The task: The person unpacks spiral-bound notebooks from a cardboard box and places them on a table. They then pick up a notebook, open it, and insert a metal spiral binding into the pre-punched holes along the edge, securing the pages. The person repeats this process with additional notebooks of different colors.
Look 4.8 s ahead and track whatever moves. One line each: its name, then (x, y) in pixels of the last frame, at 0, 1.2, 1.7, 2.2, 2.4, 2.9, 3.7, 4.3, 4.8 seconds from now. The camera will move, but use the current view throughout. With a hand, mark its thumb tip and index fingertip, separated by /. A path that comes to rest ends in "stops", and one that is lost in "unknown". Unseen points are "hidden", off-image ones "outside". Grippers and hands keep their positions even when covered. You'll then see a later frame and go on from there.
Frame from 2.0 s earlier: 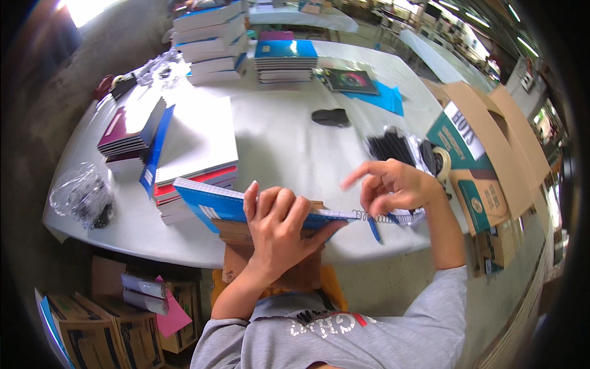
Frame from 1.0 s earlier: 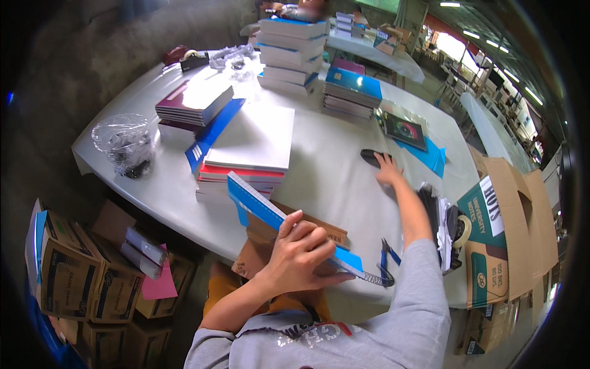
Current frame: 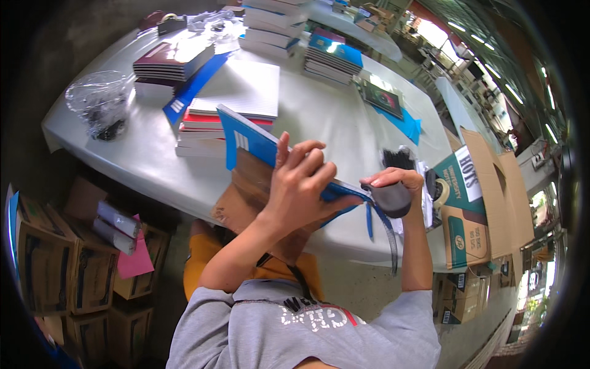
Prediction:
light blue notebook: (269, 155) (296, 176) (289, 167) (302, 171) (299, 171) (291, 166) (288, 167) (301, 94) (294, 182)
black rubber pad: (391, 197) (389, 176) (348, 185) (330, 138) (321, 144) (302, 117) (258, 117) (312, 137) (337, 148)
blue-handled pliers: (370, 219) (370, 219) (370, 219) (370, 219) (370, 219) (370, 219) (370, 219) (370, 219) (380, 211)
black spiral coil: (387, 231) (380, 207) (367, 201) (345, 175) (338, 176) (324, 169) (297, 155) (322, 48) (346, 209)
left hand: (355, 202)/(325, 181) (332, 188)/(301, 143) (322, 180)/(288, 146) (305, 170)/(272, 134) (301, 169)/(271, 135) (283, 155)/(249, 123) (273, 148)/(234, 111) (188, 30)/(189, 41) (312, 244)/(323, 237)
right hand: (382, 196)/(381, 194) (360, 175)/(356, 165) (350, 159)/(345, 151) (334, 152)/(328, 146) (325, 149)/(320, 142) (306, 133)/(299, 123) (270, 125)/(260, 114) (355, 207)/(376, 190) (366, 227)/(374, 212)

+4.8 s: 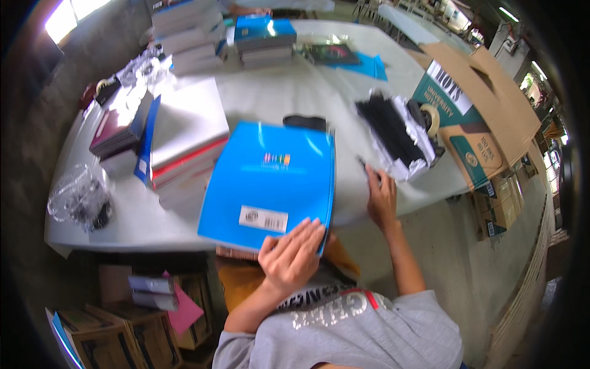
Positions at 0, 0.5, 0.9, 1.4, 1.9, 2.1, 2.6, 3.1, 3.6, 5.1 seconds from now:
light blue notebook: (272, 184) (268, 185) (269, 183) (127, 208) (148, 236) (149, 223) (136, 231) stops
dark blue notebook: (184, 122) (184, 122) (184, 122) (184, 122) (184, 122) (184, 122) (172, 129) (172, 132) (201, 117) (247, 122)
blue-handled pliers: (371, 172) (358, 256) (341, 280) (363, 185) stops
black spiral coil: (332, 189) (332, 187) (332, 183) (57, 228) (118, 240) (120, 227) hidden hidden hidden hidden
left hand: (314, 239)/(320, 229) (309, 239)/(325, 217) (319, 237)/(325, 228) (100, 283)/(98, 268) (123, 275)/(124, 271) (125, 258)/(125, 256) (140, 203)/(110, 201) (125, 157)/(121, 151) (189, 155)/(160, 139) (145, 196)/(121, 191)
right hand: (369, 186)/(370, 169) (348, 262)/(347, 246) (355, 273)/(331, 253) (365, 187)/(366, 169) (331, 140)/(330, 126) (202, 87)/(216, 67) (98, 159)/(103, 129) (92, 120)/(107, 118) (220, 111)/(239, 91) (282, 185)/(301, 149)

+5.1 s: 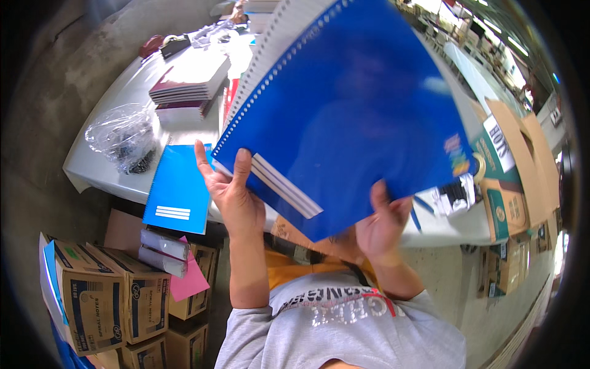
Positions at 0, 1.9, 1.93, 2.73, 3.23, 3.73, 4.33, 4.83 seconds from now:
dark blue notebook: (346, 120) (338, 161) (337, 161) (344, 158) (343, 160) (340, 160) (314, 158) (327, 170)
black spiral coil: hidden hidden hidden hidden (441, 163) (437, 172) (439, 191) (446, 219)
left hand: (243, 151)/(200, 140) (281, 193)/(275, 182) (279, 194)/(274, 181) (418, 168)/(406, 154) (421, 169)/(411, 164) (423, 175)/(409, 158) (399, 189)/(381, 169) (415, 204)/(395, 186)
right hand: (376, 185)/(397, 159) (409, 190)/(412, 161) (417, 186)/(420, 158) (442, 145)/(442, 136) (440, 168)/(439, 151) (439, 163)/(426, 159) (430, 181)/(414, 178) (383, 140)/(381, 134)

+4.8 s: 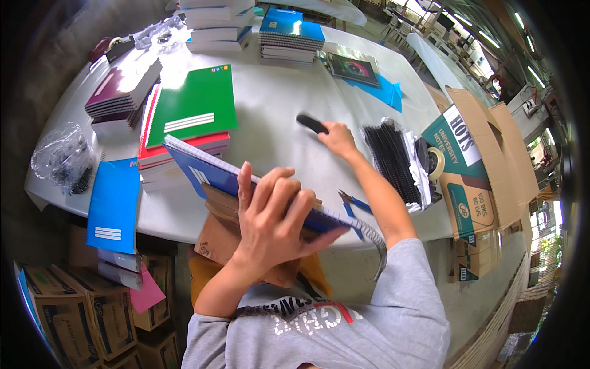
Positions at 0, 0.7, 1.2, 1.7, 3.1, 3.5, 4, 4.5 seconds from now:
dark blue notebook: (235, 184) (231, 188) (231, 183) (229, 184) (273, 199) (266, 190) stops
black rubber pad: (313, 125) (409, 212) (388, 227) (344, 206) (320, 151) (275, 139) (265, 142) (248, 161)
black spiral coil: (378, 244) (381, 250) (390, 262) (378, 238) (320, 190) (304, 173) (286, 177) (281, 178)
left hand: (337, 225)/(306, 205) (334, 233)/(303, 213) (339, 221)/(311, 173) (335, 227)/(306, 166) (272, 183)/(228, 140) (260, 173)/(213, 148) (251, 180)/(208, 150) (237, 175)/(183, 134)
right hand: (319, 137)/(317, 129) (360, 219)/(356, 211) (349, 191)/(345, 185) (336, 199)/(334, 192) (318, 154)/(310, 143) (296, 137)/(285, 130) (276, 138)/(266, 133) (238, 141)/(224, 136)

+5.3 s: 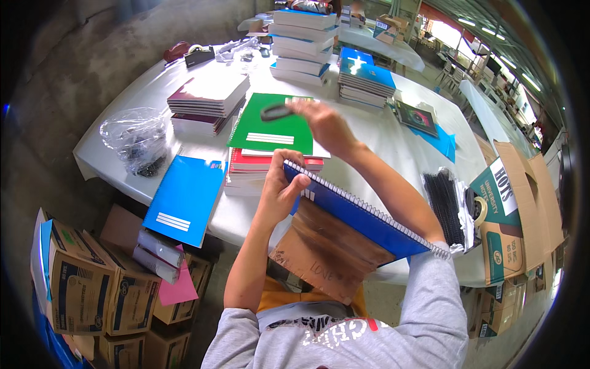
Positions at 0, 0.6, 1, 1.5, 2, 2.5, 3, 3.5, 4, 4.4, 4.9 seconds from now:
dark blue notebook: (355, 214) (329, 130) (329, 217) (333, 218) (332, 216) (197, 168) (176, 213) (178, 208) (178, 208) (189, 207) (180, 199)
green notebook: (274, 125) (274, 125) (274, 125) (274, 125) (274, 125) (274, 125) (274, 125) (284, 122) (287, 90) (286, 71) (310, 52)
black rubber pad: (278, 112) (285, 123) (289, 130) (289, 130) (289, 130) (289, 130) (289, 130) (289, 130) (292, 114) (286, 107) (256, 145)
blue-handled pliers: (408, 258) (408, 258) (415, 240) (408, 293) (377, 302) (413, 242) (406, 243) stops
black spiral coil: (369, 208) (344, 86) (390, 235) (391, 234) (391, 233) (100, 159) (146, 209) hidden hidden hidden hidden
left hand: (312, 179)/(296, 162) (238, 113)/(230, 122) (348, 273)/(367, 264) (361, 269)/(379, 261) (366, 267)/(376, 262) (117, 240)/(123, 233) (143, 236)/(135, 242) (261, 141)/(235, 133) (205, 172)/(174, 165) (188, 182)/(164, 180) (224, 136)/(207, 130)
right hand: (310, 124)/(291, 110) (399, 238)/(414, 216) (405, 248)/(417, 232) (374, 305)/(393, 281) (380, 307)/(362, 293) (409, 244)/(419, 231) (377, 157)/(373, 150) (304, 118)/(309, 121) (319, 86)/(320, 79) (317, 75)/(318, 65) (344, 60)/(352, 50)

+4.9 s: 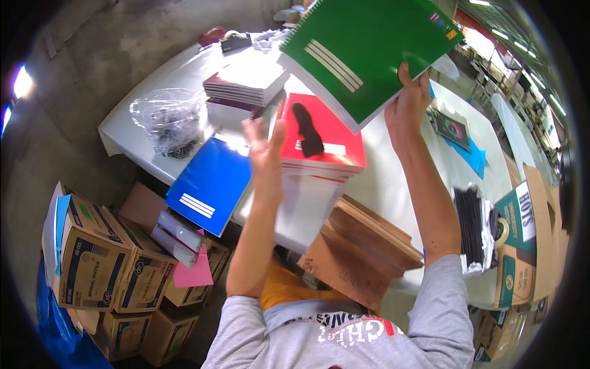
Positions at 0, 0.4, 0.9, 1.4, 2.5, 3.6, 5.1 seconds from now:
green notebook: (369, 51) (394, 151) (361, 248) (394, 209) (388, 207) (393, 216) (390, 213)
left hand: (274, 125)/(251, 116) (300, 170)/(262, 131) (318, 253)/(304, 220) (320, 230)/(316, 213) (315, 225)/(320, 210) (440, 240)/(440, 227) (443, 249)/(437, 235)
right hand: (402, 65)/(410, 55) (465, 231)/(485, 200) (388, 281)/(397, 269) (424, 251)/(440, 234) (400, 239)/(411, 221) (457, 210)/(458, 207) (458, 248)/(464, 238)

